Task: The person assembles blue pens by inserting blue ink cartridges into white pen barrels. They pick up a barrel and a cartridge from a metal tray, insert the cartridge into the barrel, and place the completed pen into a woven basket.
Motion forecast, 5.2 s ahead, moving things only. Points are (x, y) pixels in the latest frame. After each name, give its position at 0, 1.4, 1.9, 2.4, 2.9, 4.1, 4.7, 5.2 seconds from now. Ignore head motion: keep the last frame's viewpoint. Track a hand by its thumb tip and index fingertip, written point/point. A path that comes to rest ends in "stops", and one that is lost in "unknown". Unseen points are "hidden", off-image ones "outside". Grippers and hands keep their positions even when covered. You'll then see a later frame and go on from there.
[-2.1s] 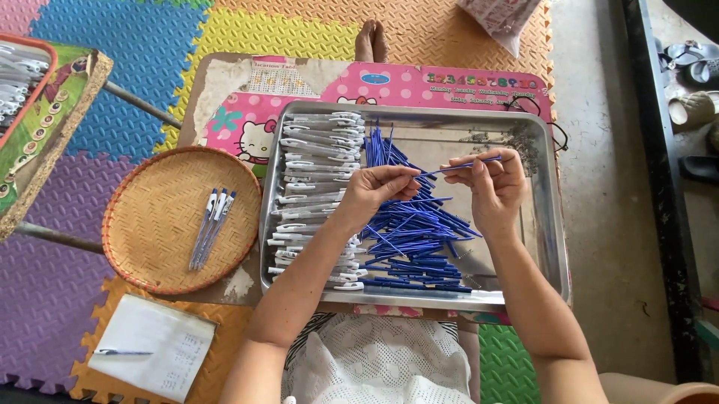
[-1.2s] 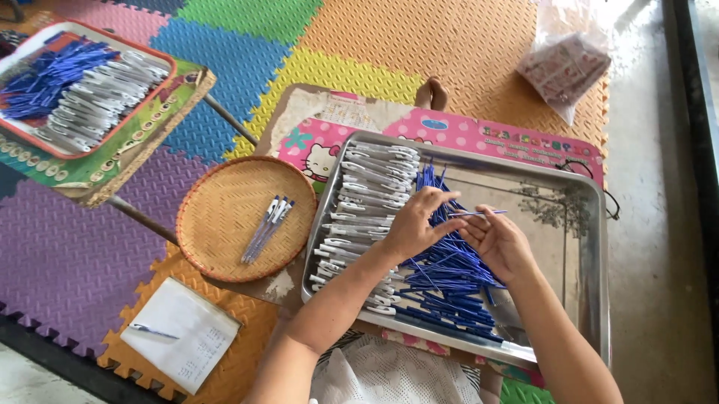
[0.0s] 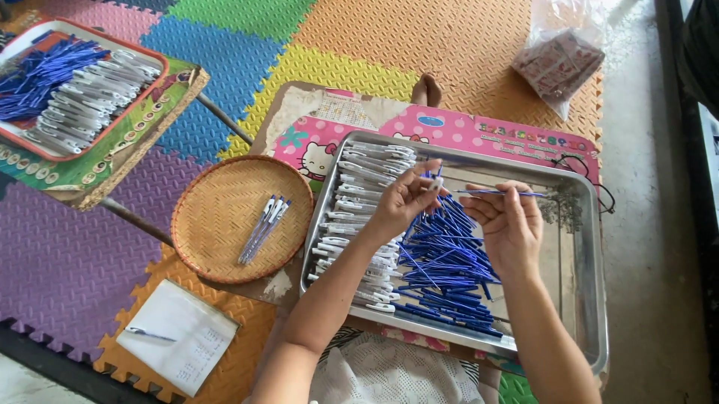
clear pen barrel with white clip: (428, 183) (459, 212) (423, 194) (418, 196) (417, 195) (461, 226) (480, 228) (477, 219)
blue pen plunger tube: hidden hidden hidden (464, 225) (464, 222) (503, 208) (506, 206) (498, 200)
left hand: (435, 194)/(439, 171) (450, 215)/(465, 202) (421, 183)/(448, 174) (410, 175)/(438, 163) (420, 182)/(438, 168) (462, 236)/(480, 233) (472, 251)/(495, 241) (471, 240)/(487, 235)
right hand: (515, 196)/(502, 187) (488, 202)/(470, 186) (476, 239)/(475, 225) (463, 235)/(464, 229) (467, 227)/(467, 214) (520, 204)/(515, 197) (506, 207)/(499, 193) (475, 227)/(494, 186)

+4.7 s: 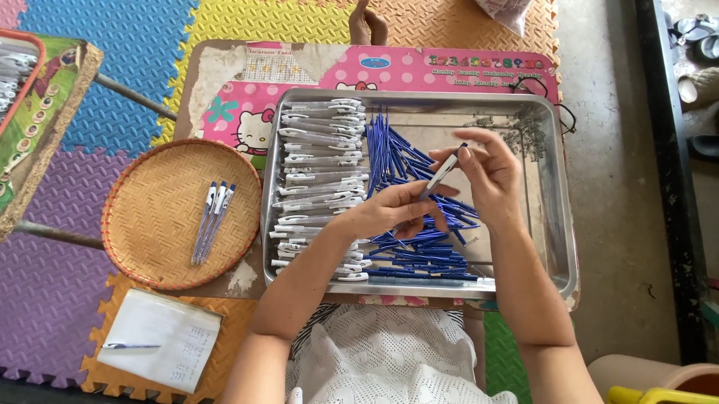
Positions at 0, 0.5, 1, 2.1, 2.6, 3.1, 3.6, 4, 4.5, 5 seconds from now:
clear pen barrel with white clip: (431, 185) (428, 175) (429, 179) (182, 208) (193, 208) (200, 217) stops
thin blue ink cartridge: hidden hidden hidden hidden hidden hidden (499, 128) (588, 102) (565, 112) (518, 104)
left hand: (432, 206)/(455, 190) (430, 193)/(445, 185) (431, 189)/(445, 187) (200, 207)/(190, 192) (221, 213)/(192, 197) (240, 197)/(201, 174) (400, 155)/(406, 141) (503, 151)/(496, 135) (515, 142)/(503, 144) (482, 123)/(477, 129)
right hand: (461, 152)/(452, 137) (431, 180)/(446, 129) (468, 141)/(426, 162) (451, 128)/(440, 121) (465, 125)/(457, 119) (402, 163)/(403, 147) (507, 140)/(501, 110) (593, 118)/(594, 104) (570, 120)/(568, 102) (517, 126)/(511, 108)

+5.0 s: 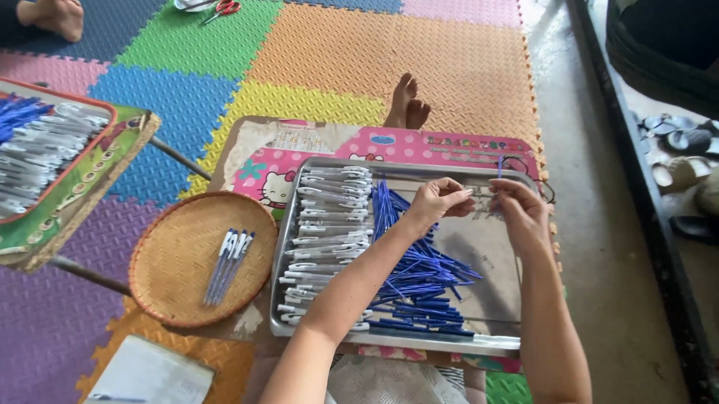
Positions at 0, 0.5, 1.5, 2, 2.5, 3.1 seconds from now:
thin blue ink cartridge: (500, 180) (499, 209) (496, 306) (444, 301) (484, 303) (474, 301)
small metal spring: (474, 195) (456, 221) (406, 294) (409, 296) (459, 307) (442, 298)
clear pen barrel with white clip: hidden hidden hidden hidden (327, 253) (311, 260)
left hand: (470, 193)/(466, 198) (456, 218)/(450, 221) (403, 298)/(398, 289) (408, 307)/(403, 298) (334, 274)/(339, 262) (308, 257)/(294, 248)
right hand: (501, 197)/(494, 182) (499, 201)/(501, 200) (474, 305)/(484, 299) (437, 306)/(438, 300) (485, 305)/(484, 299) (465, 306)/(467, 299)

